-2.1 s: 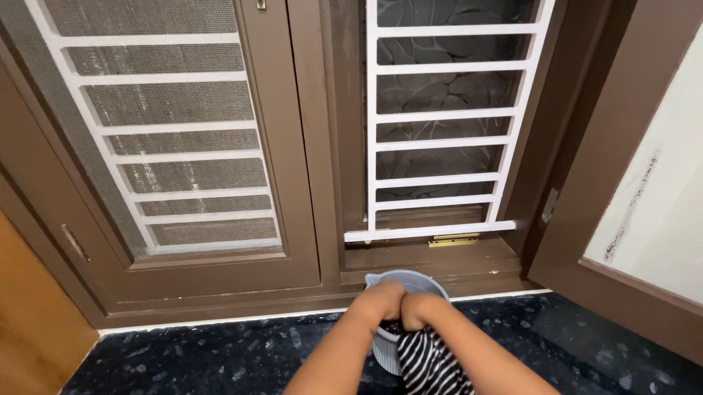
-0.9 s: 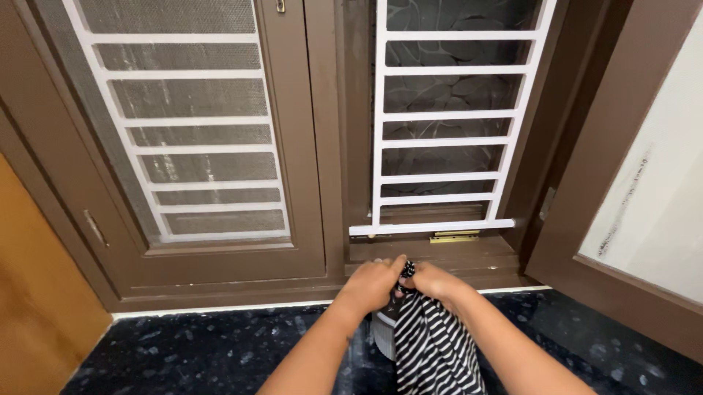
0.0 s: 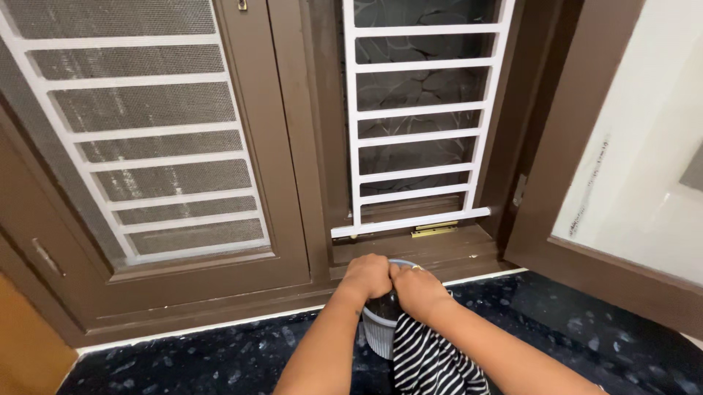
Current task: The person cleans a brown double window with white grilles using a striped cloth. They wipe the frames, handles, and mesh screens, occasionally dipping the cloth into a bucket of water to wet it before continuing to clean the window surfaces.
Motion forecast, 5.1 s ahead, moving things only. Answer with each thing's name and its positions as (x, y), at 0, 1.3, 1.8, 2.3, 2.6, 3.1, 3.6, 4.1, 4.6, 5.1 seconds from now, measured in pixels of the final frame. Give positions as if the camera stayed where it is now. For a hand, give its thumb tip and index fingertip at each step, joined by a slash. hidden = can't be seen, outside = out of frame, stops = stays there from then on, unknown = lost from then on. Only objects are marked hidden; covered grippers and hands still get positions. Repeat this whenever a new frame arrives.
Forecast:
black and white striped cloth: (426, 357) (430, 369) (429, 339) (362, 354) (237, 366) (127, 368) (103, 355) (45, 378) (105, 327) (104, 282)
left hand: (385, 280)/(384, 280) (388, 274)/(388, 276) (378, 252)/(385, 263) (286, 296)/(294, 271) (183, 289)/(200, 251) (71, 288)/(100, 254) (76, 266)/(87, 261) (35, 244)/(63, 258) (74, 278)/(80, 279) (44, 232)/(25, 234)
right hand: (404, 286)/(397, 274) (408, 290)/(405, 278) (402, 262)/(401, 264) (319, 288)/(316, 284) (211, 296)/(215, 284) (128, 268)/(139, 266) (72, 281)/(102, 259) (28, 284)/(71, 275) (109, 260)/(125, 262) (128, 223)/(151, 219)

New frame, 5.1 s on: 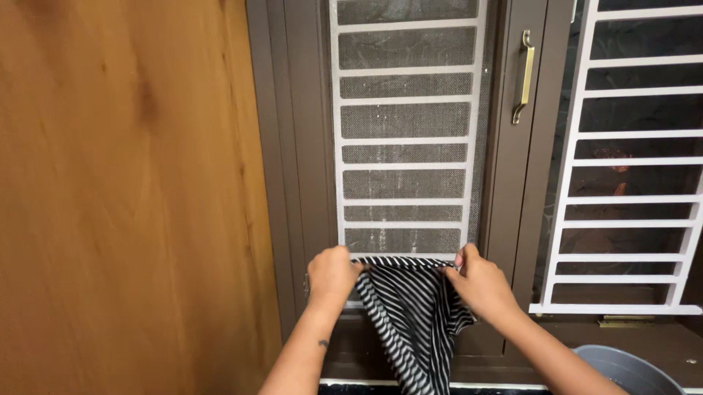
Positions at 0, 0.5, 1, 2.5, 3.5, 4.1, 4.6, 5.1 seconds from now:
black and white striped cloth: (413, 316) (351, 299) (371, 263) (322, 203) (377, 205) (401, 179) (391, 224) (386, 282)
left hand: (362, 269)/(347, 269) (370, 190)/(356, 186) (351, 227)/(351, 194) (317, 194)/(299, 177) (354, 162)/(353, 132) (388, 135)/(379, 104) (384, 235)/(375, 207) (376, 280)/(376, 267)
right hand: (446, 270)/(459, 270) (386, 235)/(401, 212) (384, 231)/(392, 229) (318, 190)/(323, 158) (393, 158)/(382, 123) (393, 124)/(393, 88) (388, 222)/(387, 191) (396, 282)/(383, 254)

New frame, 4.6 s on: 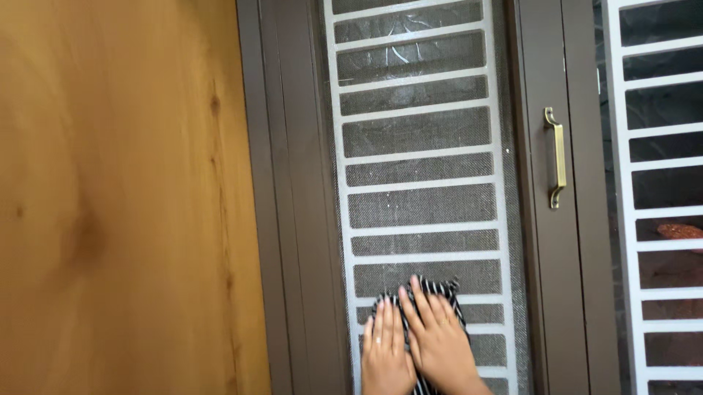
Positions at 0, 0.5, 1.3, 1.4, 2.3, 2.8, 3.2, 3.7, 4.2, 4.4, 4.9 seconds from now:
black and white striped cloth: (413, 335) outside (471, 335) (474, 359) outside (559, 297) (564, 341) outside outside outside (470, 230)
left hand: (406, 346)/(392, 311) outside/(398, 391) (453, 310)/(457, 277) (456, 345)/(460, 310) outside/(445, 394) (538, 245)/(540, 204) (543, 312)/(548, 276) outside outside outside/(489, 394) (443, 164)/(444, 127)
right hand: (408, 333)/(404, 293) outside/(407, 372) (465, 280)/(491, 241) (471, 316)/(498, 277) outside (541, 221)/(579, 188) (548, 286)/(596, 264) outside/(601, 377) outside/(593, 388) outside/(552, 383) (457, 147)/(478, 109)

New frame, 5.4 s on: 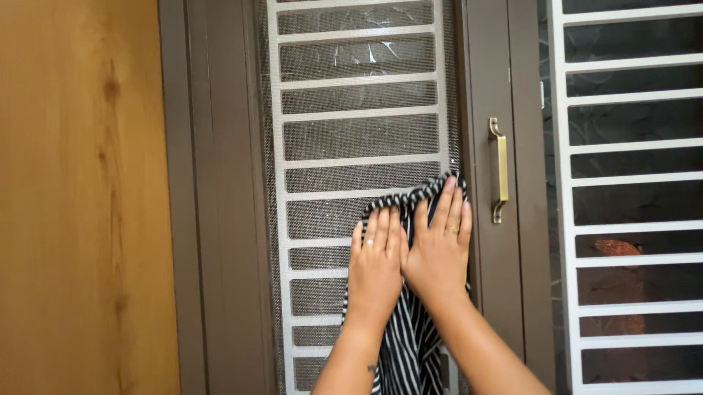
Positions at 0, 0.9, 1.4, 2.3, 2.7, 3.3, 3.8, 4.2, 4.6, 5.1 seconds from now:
black and white striped cloth: (406, 302) outside (299, 228) outside outside (301, 199) (383, 154) (371, 160) (327, 175) (371, 171)
left hand: (399, 243)/(392, 211) outside (270, 159)/(258, 122) outside/(281, 389) outside (269, 169)/(259, 114) (362, 118)/(359, 61) (327, 112)/(329, 64) (299, 126)/(282, 85) (360, 111)/(331, 72)
right hand: (401, 227)/(427, 197) outside/(414, 376) (275, 153)/(273, 127) outside/(293, 384) outside (284, 143)/(283, 102) (377, 78)/(390, 30) (351, 81)/(374, 35) (298, 123)/(292, 75) (369, 117)/(370, 59)

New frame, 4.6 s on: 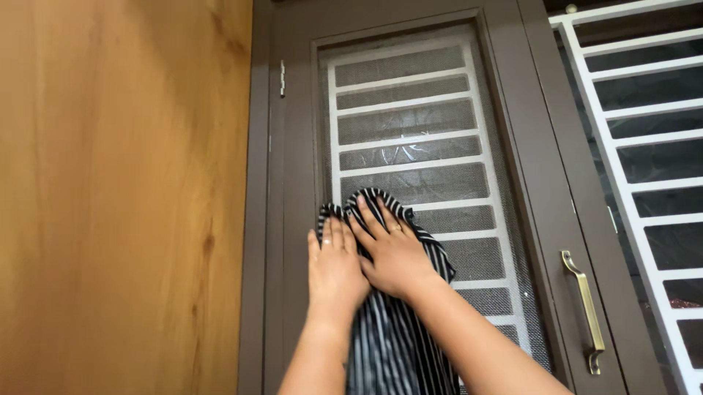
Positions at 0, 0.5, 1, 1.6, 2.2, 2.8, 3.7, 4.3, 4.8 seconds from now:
black and white striped cloth: (387, 307) (432, 305) (466, 342) (387, 392) outside outside outside outside outside
left hand: (358, 257)/(343, 221) (417, 244)/(388, 210) (448, 299)/(449, 260) (364, 329)/(350, 287) (443, 357)/(403, 309) outside outside/(481, 382) outside/(484, 380) (477, 342)/(468, 298)
right hand: (359, 257)/(353, 214) (425, 251)/(423, 197) (447, 302)/(486, 261) (362, 332)/(360, 286) (446, 367)/(429, 298) outside outside/(513, 373) outside/(520, 373) (478, 382)/(512, 306)

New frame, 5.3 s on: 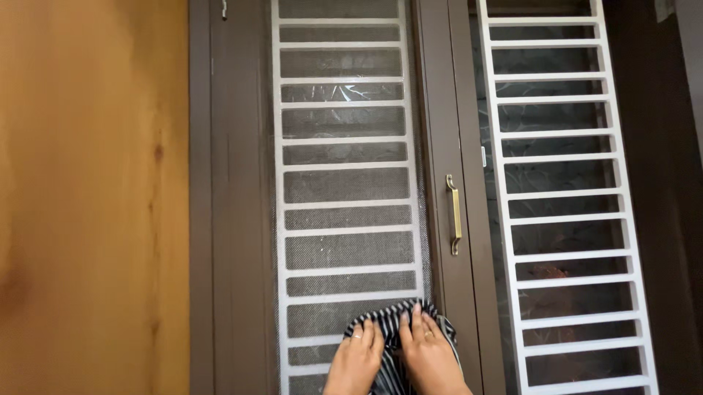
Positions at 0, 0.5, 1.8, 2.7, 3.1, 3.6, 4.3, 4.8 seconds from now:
black and white striped cloth: (395, 346) (333, 349) (318, 338) (337, 334) (345, 347) (357, 292) (333, 358) (295, 332)
left hand: (374, 347)/(374, 329) (320, 293)/(313, 296) (312, 343)/(308, 325) (332, 357)/(333, 330) (343, 332)/(336, 303) (349, 237)/(347, 211) (330, 368)/(326, 354) (288, 271)/(282, 245)
right hand: (404, 346)/(406, 319) (347, 297)/(351, 304) (332, 348)/(314, 318) (341, 364)/(341, 327) (347, 337)/(346, 299) (354, 243)/(351, 210) (344, 370)/(340, 346) (290, 275)/(285, 244)

